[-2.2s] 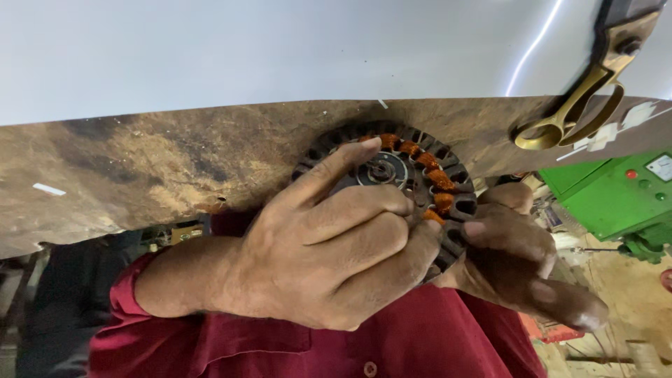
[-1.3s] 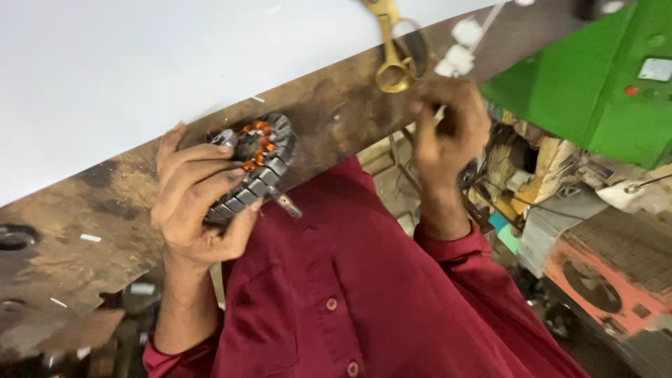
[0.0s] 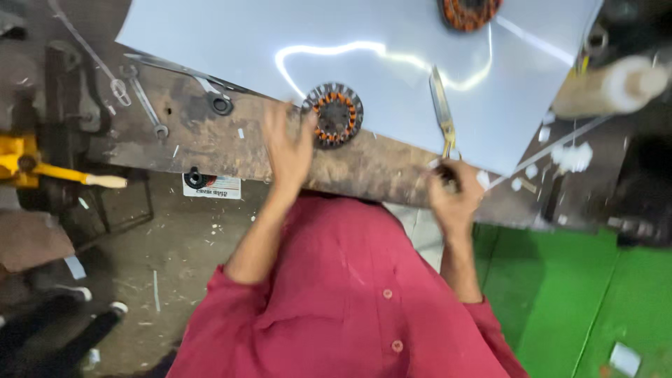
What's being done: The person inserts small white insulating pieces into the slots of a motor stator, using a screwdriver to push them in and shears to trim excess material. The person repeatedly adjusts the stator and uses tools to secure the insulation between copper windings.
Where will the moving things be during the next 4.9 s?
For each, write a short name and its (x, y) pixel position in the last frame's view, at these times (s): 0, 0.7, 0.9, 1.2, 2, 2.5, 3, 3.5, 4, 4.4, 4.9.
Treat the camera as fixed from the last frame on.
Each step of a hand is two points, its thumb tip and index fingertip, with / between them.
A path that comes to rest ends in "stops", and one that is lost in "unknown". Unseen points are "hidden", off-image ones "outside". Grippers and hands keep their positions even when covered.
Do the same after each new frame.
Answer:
brass-handled shears: (447, 134) hidden hidden hidden (414, 234) (462, 226) (461, 222) (468, 169) (520, 157) stops
small white insulation piece: hidden (416, 327) (389, 315) (387, 310) (379, 197) (422, 185) (422, 172) (421, 160) (495, 113) (529, 109) (523, 201)
small white insulation piece: hidden hidden hidden hidden (516, 183) (516, 183) (516, 183) (516, 183) (516, 183) (557, 194) (546, 198)
left hand: (317, 118)/(302, 102) (410, 324)/(413, 321) (385, 317)/(388, 312) (383, 313)/(385, 309) (368, 202)/(366, 198) (407, 189)/(406, 186) (409, 177)/(413, 170) (396, 162)/(415, 150) (484, 109)/(494, 104) (505, 122)/(517, 113) (517, 197)/(525, 184)
right hand: (433, 173)/(443, 163) (419, 291)/(431, 271) (405, 285)/(412, 265) (405, 274)/(406, 255) (407, 271)/(435, 244) (435, 260)/(466, 233) (426, 239)/(459, 231) (437, 191)/(449, 191) (527, 200)/(529, 193) (556, 206)/(563, 191) (544, 203)/(553, 199)

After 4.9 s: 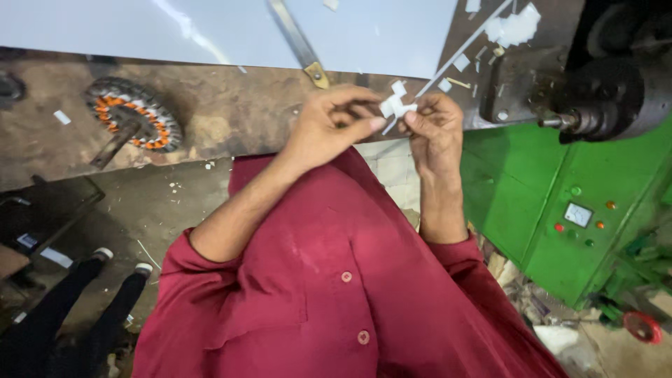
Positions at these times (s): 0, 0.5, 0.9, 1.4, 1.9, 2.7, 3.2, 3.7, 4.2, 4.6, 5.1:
motor stator with copper windings and shaft: (133, 116) (133, 116) (133, 116) (133, 116) (133, 116) (133, 116) (133, 116) (133, 116) (133, 116) (133, 116) (169, 151)
brass-handled shears: (313, 69) (313, 69) (313, 69) (313, 69) (332, 79) (335, 153) (330, 157) (350, 67) (343, 56) stops
small white insulation piece: (380, 122) (352, 132) (347, 128) (348, 132) (322, 115) (288, 106) (279, 117) (297, 104) (306, 105) (347, 163) (289, 149)
small white insulation piece: (406, 109) (357, 129) (353, 125) (355, 130) hidden hidden hidden hidden (319, 116) stops
left hand: (373, 120)/(376, 103) (339, 139)/(342, 126) (339, 143)/(339, 131) (338, 141)/(339, 131) (314, 121)/(309, 114) (277, 114)/(267, 108) (268, 126)/(258, 120) (296, 103)/(294, 98) (239, 143)/(238, 134) (122, 158)/(113, 142) (197, 148)/(185, 133)
right hand: (409, 115)/(416, 107) (366, 130)/(363, 122) (360, 123)/(353, 118) (358, 130)/(360, 124) (347, 122)/(346, 108) (340, 206)/(357, 170) (322, 195)/(347, 171) (348, 110)/(366, 104) (314, 156)/(307, 119) (351, 174)/(340, 167) (289, 153)/(297, 142)

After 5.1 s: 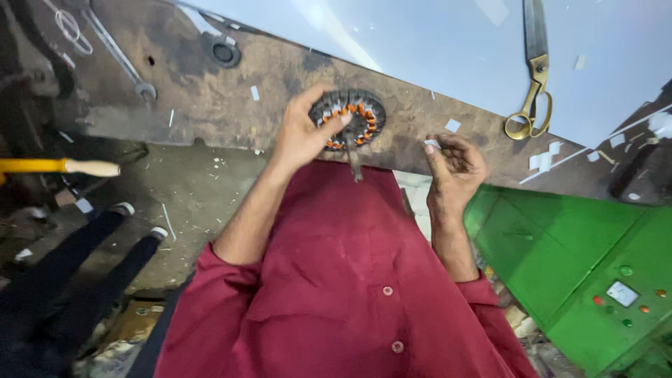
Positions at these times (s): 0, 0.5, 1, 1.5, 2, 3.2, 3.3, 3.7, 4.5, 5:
motor stator with copper windings and shaft: (348, 120) (361, 48) (359, 83) (365, 100) (390, 125) (395, 133) (393, 132) (369, 144) (374, 157) (373, 155)
small white insulation piece: (432, 144) (386, 123) (396, 119) (383, 116) hidden hidden hidden hidden hidden hidden
left hand: (347, 116)/(340, 96) (356, 125)/(355, 84) (356, 130)/(357, 91) (357, 117)/(357, 78) (357, 99)/(356, 72) (353, 84)/(357, 74) (353, 86)/(356, 76) (357, 90)/(360, 76) (362, 90)/(366, 81) (365, 92)/(368, 83)
right hand: (431, 148)/(444, 139) (390, 122)/(394, 125) (401, 117)/(409, 119) (378, 126)/(394, 122) (378, 115)/(393, 117) (374, 134)/(382, 121) (371, 139)/(378, 121) (386, 139)/(396, 134) (424, 129)/(457, 118) (410, 129)/(443, 133)

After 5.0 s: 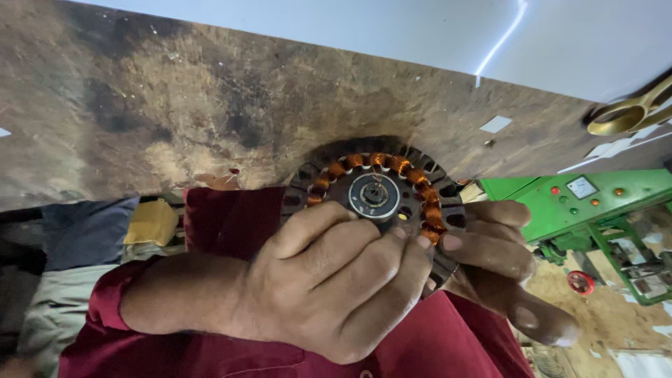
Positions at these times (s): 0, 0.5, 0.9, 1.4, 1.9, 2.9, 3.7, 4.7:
motor stator with copper windings and shaft: (375, 217) (374, 211) (395, 215) (420, 273) (435, 225) (427, 224) (446, 222) (440, 226)
left hand: (407, 257)/(419, 243) (406, 251)/(421, 247) (397, 301)/(395, 246) (429, 311)/(428, 247) (424, 271)/(448, 227) (425, 252)/(445, 223) (429, 245)/(418, 237) (437, 217)/(422, 217)
right hand: (459, 245)/(527, 307) (436, 264)/(477, 309) (428, 275)/(469, 277) (509, 264)/(525, 280) (433, 242)/(456, 242) (445, 260)/(481, 270) (421, 258)/(522, 300) (433, 244)/(505, 259)

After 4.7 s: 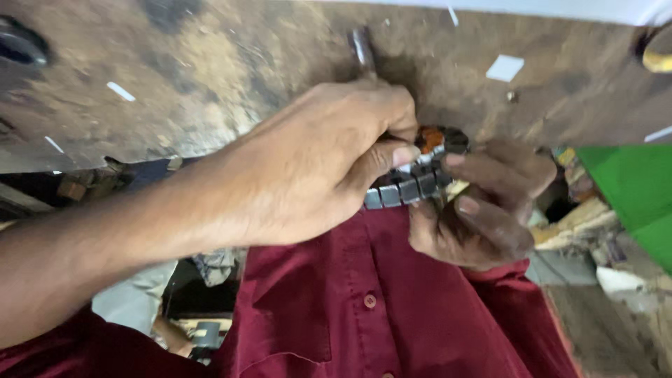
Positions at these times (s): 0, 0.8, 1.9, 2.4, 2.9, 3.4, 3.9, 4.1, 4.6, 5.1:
motor stator with copper windings and shaft: (410, 168) (406, 156) (386, 176) (394, 165) (388, 148) (402, 151) (413, 154) stops
small white insulation piece: hidden hidden (426, 95) (411, 273) (404, 254) (384, 251) (414, 244) (410, 242) (466, 262) (470, 225)
left hand: (402, 155)/(395, 160) (361, 165)/(396, 157) (379, 209)/(375, 150) (390, 183)/(397, 151) (397, 165)/(404, 146) (408, 175)/(415, 148) (394, 192)/(408, 147) (393, 195)/(407, 149) (410, 180)/(407, 149) (399, 190)/(414, 147)
right hand: (414, 195)/(467, 197) (432, 191)/(487, 207) (417, 178)/(428, 178) (435, 303)/(422, 293) (407, 254)/(414, 261) (390, 275)/(393, 269) (413, 277)/(414, 258) (403, 268)/(410, 250) (468, 273)/(486, 259) (465, 248)/(471, 223)

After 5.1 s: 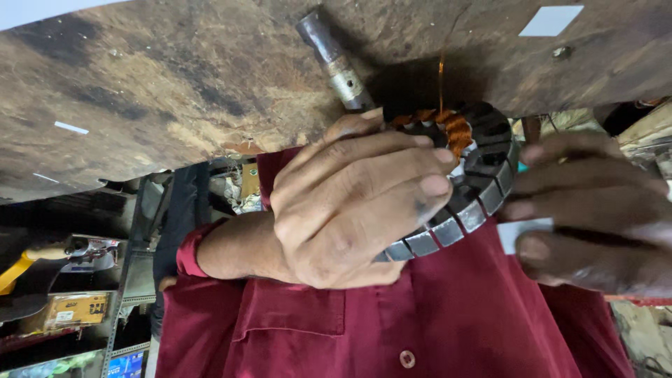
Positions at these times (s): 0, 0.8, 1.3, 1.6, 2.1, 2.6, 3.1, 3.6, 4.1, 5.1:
motor stator with copper windings and shaft: (436, 176) (441, 173) (450, 151) (422, 153) (386, 153) (391, 150) (411, 157) (428, 183) (363, 214) (374, 322)
left hand: (426, 224)/(442, 176) (445, 246)/(438, 207) (437, 220)/(469, 182) (428, 206)/(456, 178) (404, 262)/(425, 217) (388, 236)/(413, 206) (394, 231)/(414, 188) (429, 267)/(445, 207) (386, 271)/(352, 236) (407, 318)/(369, 315)
right hand: (515, 258)/(524, 237) (480, 242)/(495, 235) (519, 246)/(494, 241) (424, 219)/(404, 219) (505, 210)/(606, 221) (482, 231)/(517, 169) (481, 222)/(492, 170) (485, 263)/(523, 250) (492, 216)/(468, 217) outside

